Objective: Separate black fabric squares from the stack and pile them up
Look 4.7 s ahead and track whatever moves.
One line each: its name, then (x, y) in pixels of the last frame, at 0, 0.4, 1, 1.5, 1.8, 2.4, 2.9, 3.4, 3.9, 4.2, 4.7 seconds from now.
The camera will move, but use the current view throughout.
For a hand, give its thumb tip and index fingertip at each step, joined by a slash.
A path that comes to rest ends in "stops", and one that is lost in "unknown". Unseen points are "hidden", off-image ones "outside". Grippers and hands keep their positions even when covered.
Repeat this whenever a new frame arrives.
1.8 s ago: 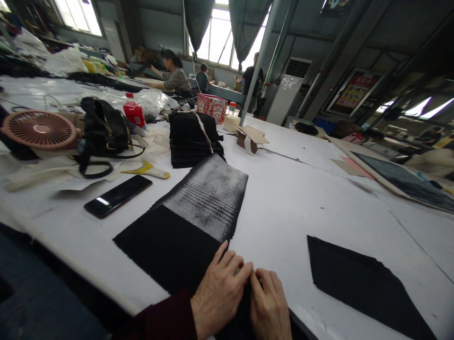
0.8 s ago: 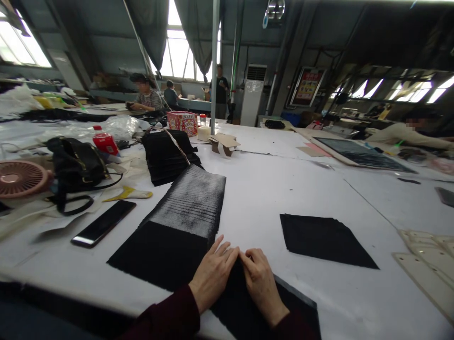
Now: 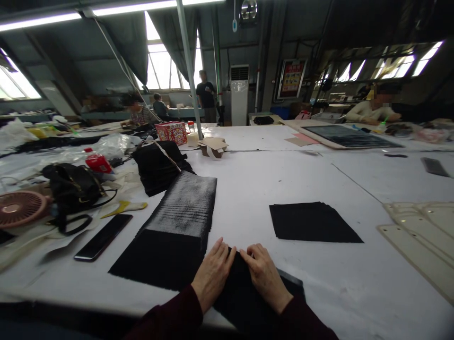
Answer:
black fabric square: (245, 297) (250, 306) (257, 315) (267, 322) (270, 324) (274, 325) (276, 323) (279, 306) (283, 282) (284, 278) (287, 286)
left hand: (228, 263)/(236, 247) (234, 267)/(241, 249) (245, 274)/(253, 257) (254, 278)/(263, 262) (260, 283)/(271, 266) (271, 289)/(282, 275) (274, 293)/(287, 277) (278, 296)/(293, 279) (280, 297)/(302, 282) stops
right hand: (249, 260)/(238, 254) (254, 264)/(241, 255) (268, 273)/(255, 266) (278, 278)/(263, 270) (288, 283)/(273, 275) (297, 290)/(284, 281) (302, 293)/(293, 286) (311, 300)/(301, 282) (316, 303)/(303, 282) (318, 303)/(304, 281) (335, 309)/(312, 276)

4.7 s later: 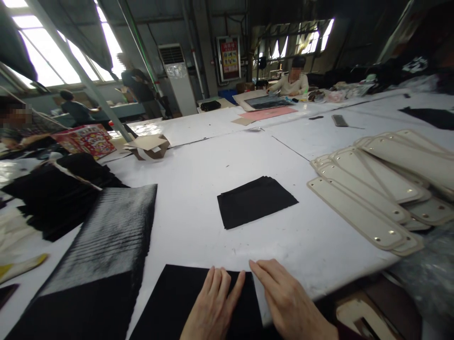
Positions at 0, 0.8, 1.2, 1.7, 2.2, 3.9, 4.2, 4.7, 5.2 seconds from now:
black fabric square: (199, 312) (213, 315) (203, 311) (206, 311) (210, 303) (260, 201) stops
black fabric square: (75, 310) (75, 310) (75, 310) (75, 310) (75, 310) (91, 317) (94, 312) hidden (207, 300)
left hand: (228, 297)/(244, 270) (180, 304)/(197, 275) (161, 284)/(166, 273) (165, 289)/(159, 289) (157, 299)/(153, 306) (70, 331)/(83, 324) outside/(20, 337) unknown
right hand: (271, 289)/(247, 265) (260, 304)/(240, 277) (262, 275)/(251, 262) (227, 288)/(218, 266) (224, 272)/(221, 265) (95, 325)/(83, 331) (100, 314)/(98, 319) (72, 319)/(87, 327) (174, 277)/(188, 284)

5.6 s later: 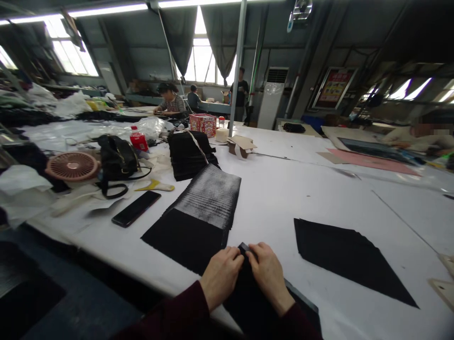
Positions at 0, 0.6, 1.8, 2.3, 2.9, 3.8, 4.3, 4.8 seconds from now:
black fabric square: (255, 302) (236, 285) (231, 270) (231, 270) (233, 271) (249, 293) (256, 307) (265, 316)
left hand: (239, 266)/(245, 267) (236, 258)/(244, 245) (234, 255)/(240, 247) (234, 254)/(241, 242) (234, 255)/(241, 247) (235, 257)/(246, 246) (238, 262)/(248, 253) (245, 268)/(252, 256)
right hand: (250, 252)/(246, 248) (248, 261)/(241, 247) (247, 264)/(238, 246) (247, 261)/(237, 245) (248, 260)/(237, 245) (249, 260)/(241, 251) (257, 266)/(248, 259) (265, 274)/(254, 265)

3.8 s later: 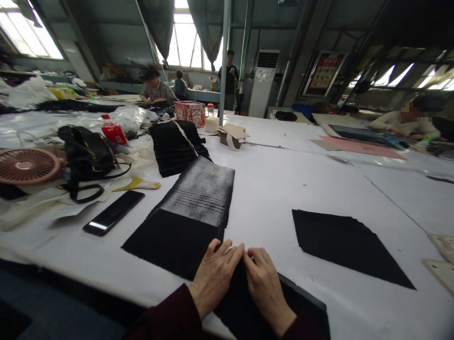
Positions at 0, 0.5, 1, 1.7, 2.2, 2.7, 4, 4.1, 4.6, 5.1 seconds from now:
black fabric square: (252, 307) (264, 327) outside outside outside outside (313, 339) (312, 336) (310, 337) outside
left hand: (233, 260)/(245, 246) (237, 266)/(247, 254) (245, 271)/(252, 257) (256, 284)/(271, 268) (269, 297)/(284, 281) (285, 309)/(302, 294) (307, 328)/(325, 307) (308, 328)/(326, 307) (310, 327)/(328, 307) (311, 329)/(323, 306)
right hand: (249, 263)/(239, 252) (258, 268)/(248, 262) (267, 276)/(255, 268) (291, 294)/(278, 285) (310, 309)/(297, 300) (327, 322)/(311, 309) outside/(329, 311) outside/(330, 309) outside/(336, 315) outside/(325, 303)

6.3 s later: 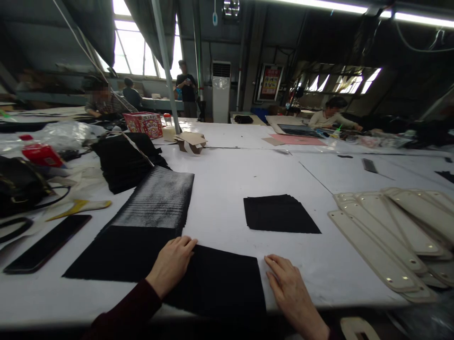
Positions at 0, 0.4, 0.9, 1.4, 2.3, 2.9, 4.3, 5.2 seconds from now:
black fabric square: (213, 283) (207, 280) (226, 272) (278, 219) (288, 219) stops
black fabric square: (122, 253) (122, 253) (122, 253) (122, 253) (131, 255) (129, 253) outside (219, 279)
left hand: (189, 250)/(197, 244) (189, 249)/(192, 250) (208, 250)/(204, 253) (246, 202)/(246, 193) (143, 249)/(148, 253) (136, 244)/(138, 250) outside/(5, 255) (192, 276)/(198, 268)
right hand: (273, 272)/(262, 260) (219, 277)/(216, 251) (270, 278)/(265, 272) (299, 202)/(298, 195) (166, 257)/(156, 259) (157, 258)/(153, 265) (157, 236)/(153, 244) (200, 243)/(195, 241)

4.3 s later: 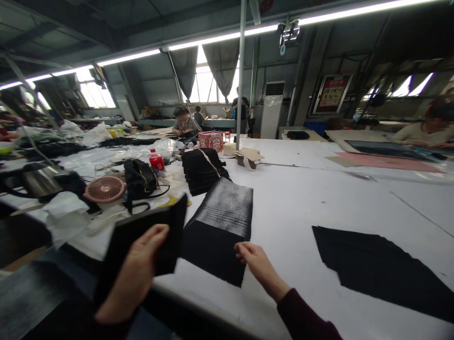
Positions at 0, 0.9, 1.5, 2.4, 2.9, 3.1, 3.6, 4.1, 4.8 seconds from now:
black fabric square: (142, 250) (295, 311) (272, 299) (260, 277) (258, 275) (259, 276) (262, 278) (283, 299) (301, 323)
left hand: (167, 231)/(172, 232) (274, 300)/(279, 294) (266, 275)/(269, 273) (264, 272)/(267, 257) (263, 270)/(266, 258) (264, 270)/(266, 258) (263, 270)/(265, 256) (266, 271)/(272, 256) (269, 279)/(279, 266)
right hand: (241, 245)/(235, 251) (274, 265)/(268, 260) (276, 266)/(268, 259) (275, 273)/(263, 257) (275, 274)/(262, 257) (275, 275)/(262, 259) (273, 272)/(263, 260) (277, 271)/(267, 261) (297, 283)/(284, 272)

